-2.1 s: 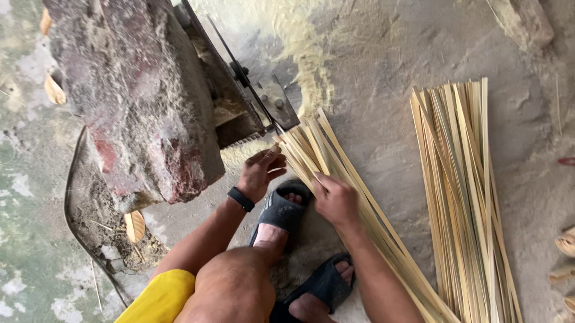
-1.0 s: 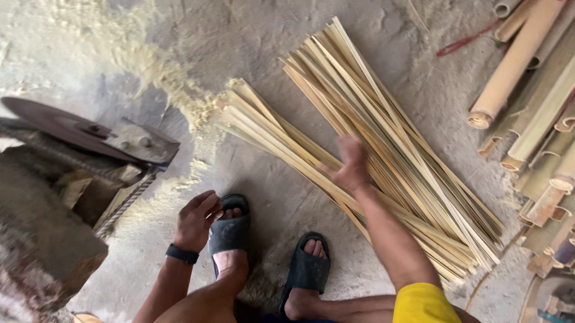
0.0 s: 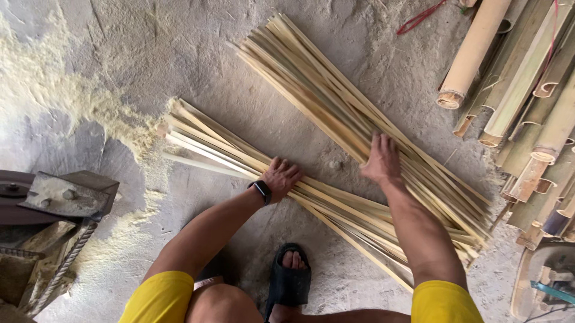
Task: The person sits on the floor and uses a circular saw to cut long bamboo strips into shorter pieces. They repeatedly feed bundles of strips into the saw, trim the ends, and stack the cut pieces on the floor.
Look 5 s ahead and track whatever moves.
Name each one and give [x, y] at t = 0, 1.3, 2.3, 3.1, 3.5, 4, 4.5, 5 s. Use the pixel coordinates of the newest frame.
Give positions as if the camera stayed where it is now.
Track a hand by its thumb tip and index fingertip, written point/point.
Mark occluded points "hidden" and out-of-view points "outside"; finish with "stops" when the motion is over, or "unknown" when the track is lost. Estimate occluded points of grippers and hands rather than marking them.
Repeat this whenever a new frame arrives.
bundle of bamboo strips: [364, 135] [377, 112] [288, 244] [237, 295] [228, 297] [247, 296] [234, 291] [228, 288]
left hand: [295, 186]/[312, 165] [284, 202]/[308, 167] [185, 204]/[186, 164] [128, 264]/[157, 199] [128, 279]/[149, 226] [146, 255]/[158, 207] [154, 249]/[162, 206] [147, 248]/[154, 206]
right hand: [359, 162]/[376, 116] [392, 148]/[400, 137] [336, 263]/[330, 229] [328, 164]/[339, 148] [360, 147]/[361, 137] [379, 205]/[379, 195] [302, 275]/[298, 262] [207, 249]/[207, 236]

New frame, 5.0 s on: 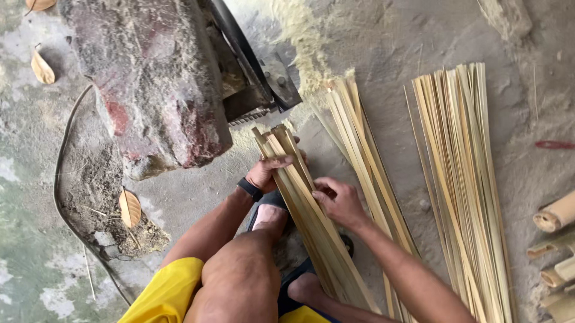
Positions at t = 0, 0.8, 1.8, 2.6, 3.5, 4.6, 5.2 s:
bundle of bamboo strips: [319, 229] [303, 215] [312, 217] [307, 216] [312, 215] [310, 213] [311, 209]
thin bamboo strip: hidden hidden [366, 215] [364, 210] [373, 227] hidden hidden
left hand: [293, 156]/[302, 132] [276, 147]/[289, 139] [285, 141]/[291, 133] [283, 148]/[288, 135] [288, 141]/[294, 137] [286, 137]/[290, 137] [289, 134]/[291, 132]
right hand: [309, 191]/[311, 182] [294, 144]/[292, 122] [319, 162]/[316, 158] [290, 132]/[291, 123] [308, 169]/[308, 161] [312, 160]/[315, 147] [289, 125]/[288, 115]

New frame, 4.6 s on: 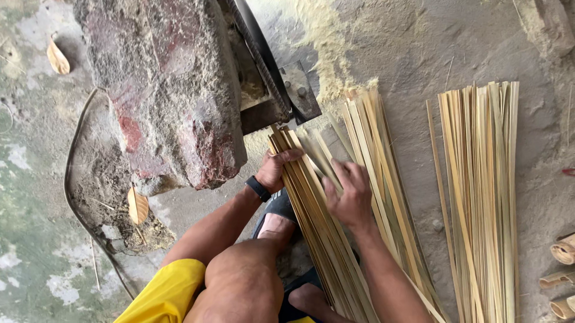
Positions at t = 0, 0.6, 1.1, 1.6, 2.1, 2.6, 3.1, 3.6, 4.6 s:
right hand: [326, 175]/[330, 161] [305, 136]/[305, 125] [327, 172]/[326, 164] [308, 141]/[309, 132] [319, 158]/[320, 151] [320, 155]/[321, 146] [311, 142]/[312, 134] [326, 178]/[328, 168] [327, 160]/[330, 154]

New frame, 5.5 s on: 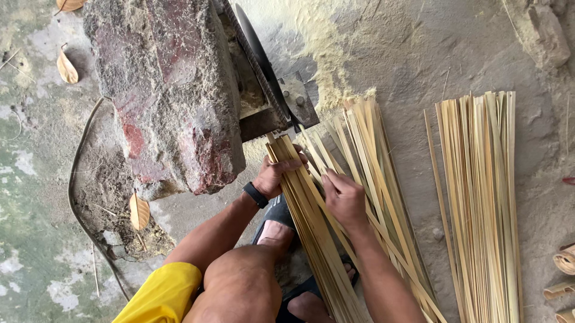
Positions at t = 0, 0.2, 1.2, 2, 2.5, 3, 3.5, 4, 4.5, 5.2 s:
left hand: [297, 161]/[302, 143] [301, 160]/[303, 143] [294, 165]/[300, 153] [306, 158]/[303, 155] [300, 157]/[299, 152] [305, 157]/[305, 153] [296, 162]/[294, 151] [307, 159]/[308, 155] [302, 159]/[304, 156] [298, 165]/[304, 152]
right hand: [324, 174]/[323, 170] [313, 154]/[314, 148] [308, 148]/[308, 144] [316, 186]/[315, 184] [316, 161]/[316, 154] [323, 171]/[328, 160] [306, 152]/[306, 141] [324, 186]/[325, 178] [302, 145]/[304, 138] [310, 155]/[310, 148]

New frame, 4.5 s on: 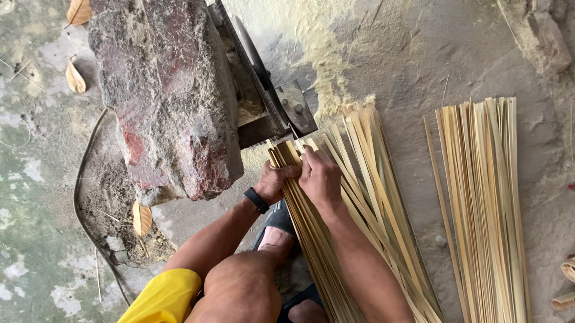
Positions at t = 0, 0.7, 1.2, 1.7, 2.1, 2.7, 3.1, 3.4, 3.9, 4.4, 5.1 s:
left hand: [302, 165]/[304, 163] [297, 172]/[303, 158] [305, 166]/[307, 161] [295, 172]/[299, 152] [299, 170]/[302, 146] [296, 170]/[305, 145] [304, 165]/[306, 157] [300, 165]/[301, 158] [300, 162]/[300, 158] [302, 165]/[302, 156] [298, 162]/[295, 155]
right hand: [302, 152]/[303, 145] [309, 162]/[309, 154] [323, 191]/[328, 179] [311, 159]/[310, 156] [331, 178]/[326, 175] [306, 203]/[318, 190] [318, 194]/[322, 188] [318, 171]/[318, 161] [316, 169]/[315, 161] [316, 197]/[319, 187] [303, 150]/[301, 153]

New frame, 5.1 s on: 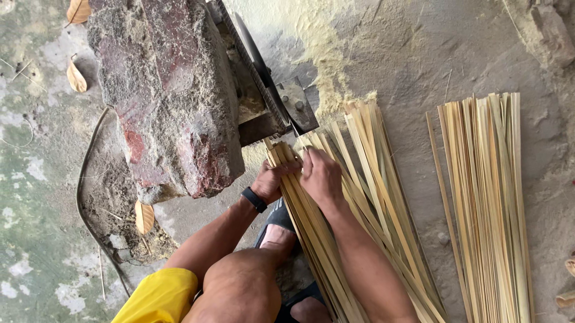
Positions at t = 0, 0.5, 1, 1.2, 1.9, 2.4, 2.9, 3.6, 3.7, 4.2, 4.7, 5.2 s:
left hand: [299, 160]/[296, 152] [305, 159]/[306, 156] [300, 167]/[303, 157] [300, 164]/[303, 154] [296, 168]/[303, 151] [303, 163]/[306, 159] [300, 167]/[303, 148] [307, 164]/[308, 163] [307, 161]/[308, 161] [303, 160]/[304, 154] [301, 163]/[305, 158] [306, 160]/[307, 153]
right hand: [304, 147]/[303, 151] [317, 191]/[317, 188] [306, 152]/[305, 154] [304, 148]/[304, 155] [315, 161]/[314, 156] [328, 183]/[335, 168] [311, 157]/[309, 162] [315, 197]/[322, 191] [316, 195]/[320, 189] [321, 185]/[326, 174] [302, 144]/[301, 148] [322, 180]/[320, 172]

